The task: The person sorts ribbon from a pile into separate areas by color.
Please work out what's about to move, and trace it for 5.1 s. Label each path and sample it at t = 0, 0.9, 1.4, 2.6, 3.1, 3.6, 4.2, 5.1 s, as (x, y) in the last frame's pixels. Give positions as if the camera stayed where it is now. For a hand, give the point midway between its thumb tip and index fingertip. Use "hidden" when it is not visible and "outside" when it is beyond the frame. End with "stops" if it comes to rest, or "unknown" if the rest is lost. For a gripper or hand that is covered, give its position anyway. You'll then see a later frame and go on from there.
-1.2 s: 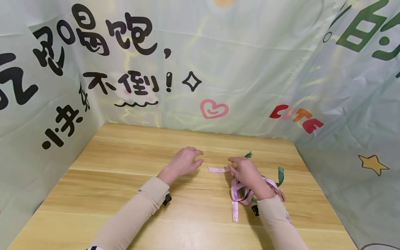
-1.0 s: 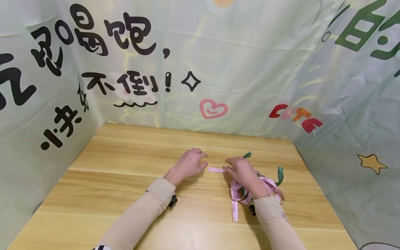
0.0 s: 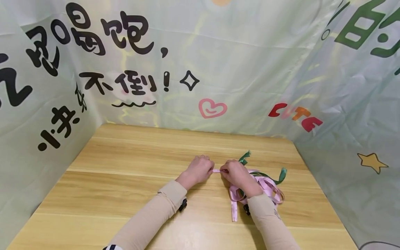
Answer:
pink satin ribbon: (217, 171) (216, 166) (213, 163) (212, 157) (213, 155) (209, 153) (204, 154) (201, 154)
left hand: (215, 173) (208, 167) (195, 161) (183, 156) (182, 159) (177, 155) (172, 153) (161, 150)
right hand: (224, 173) (227, 169) (230, 167) (229, 158) (229, 154) (231, 153) (226, 158) (227, 161)

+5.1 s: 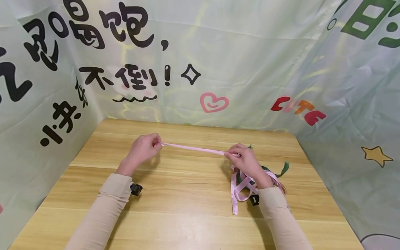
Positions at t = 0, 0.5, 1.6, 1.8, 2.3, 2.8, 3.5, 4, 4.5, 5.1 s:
pink satin ribbon: (203, 149) (200, 148) (196, 149) (194, 148) (190, 145) (191, 146) (192, 140) stops
left hand: (163, 145) (155, 144) (140, 145) (136, 145) (128, 142) (131, 139) (137, 135) (143, 134) (143, 134) (139, 131)
right hand: (229, 156) (232, 154) (236, 151) (237, 150) (240, 149) (243, 147) (243, 142) (243, 140) (243, 140) (246, 139)

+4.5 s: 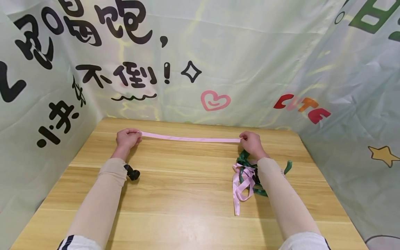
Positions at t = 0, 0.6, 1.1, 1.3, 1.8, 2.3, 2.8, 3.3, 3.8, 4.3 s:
pink satin ribbon: (236, 188) (236, 188) (236, 188) (236, 188) (236, 188) (235, 187) (235, 185) (231, 180) (230, 171) (227, 166)
left hand: (142, 133) (139, 131) (138, 128) (153, 131) (189, 148) (208, 162) (225, 172) (235, 179) (230, 173) (219, 167)
right hand: (245, 138) (249, 138) (254, 137) (251, 143) (244, 160) (241, 170) (239, 176) (236, 176) (237, 174) (250, 170)

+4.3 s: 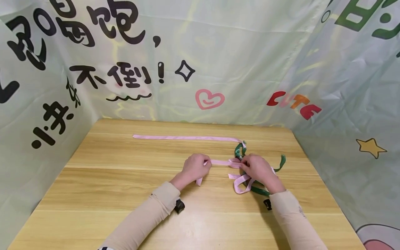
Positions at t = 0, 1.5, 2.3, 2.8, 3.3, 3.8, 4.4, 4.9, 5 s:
pink satin ribbon: (222, 162) (204, 155) (195, 150) (190, 148) (187, 141) stops
left hand: (215, 164) (181, 155) (156, 147) (139, 144) stops
right hand: (245, 166) (245, 158) (243, 159) (244, 153) (243, 143) (241, 143) (245, 143) stops

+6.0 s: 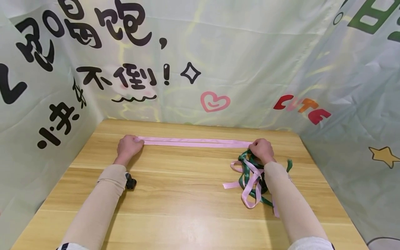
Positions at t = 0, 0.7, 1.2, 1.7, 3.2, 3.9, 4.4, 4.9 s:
pink satin ribbon: (232, 185) (232, 185) (232, 185) (232, 185) (230, 185) (229, 182) (228, 182) (226, 179)
left hand: (142, 145) (136, 135) (153, 138) (182, 153) (229, 184) (230, 184) (228, 183) (217, 179)
right hand: (255, 148) (262, 143) (254, 147) (245, 161) (234, 188) (233, 184) (231, 184) (235, 184)

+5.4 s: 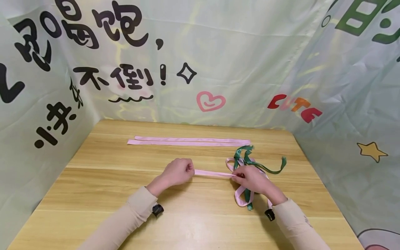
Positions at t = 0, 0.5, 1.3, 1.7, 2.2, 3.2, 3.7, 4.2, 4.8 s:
pink satin ribbon: (215, 174) (208, 172) (196, 167) (194, 163) (190, 162) (187, 146) (189, 148) stops
left hand: (195, 173) (177, 170) (152, 162) (145, 160) (132, 159) (134, 149) (138, 149) stops
right hand: (236, 181) (236, 180) (237, 177) (240, 172) (245, 170) (239, 146) (244, 151) (247, 153) (249, 151)

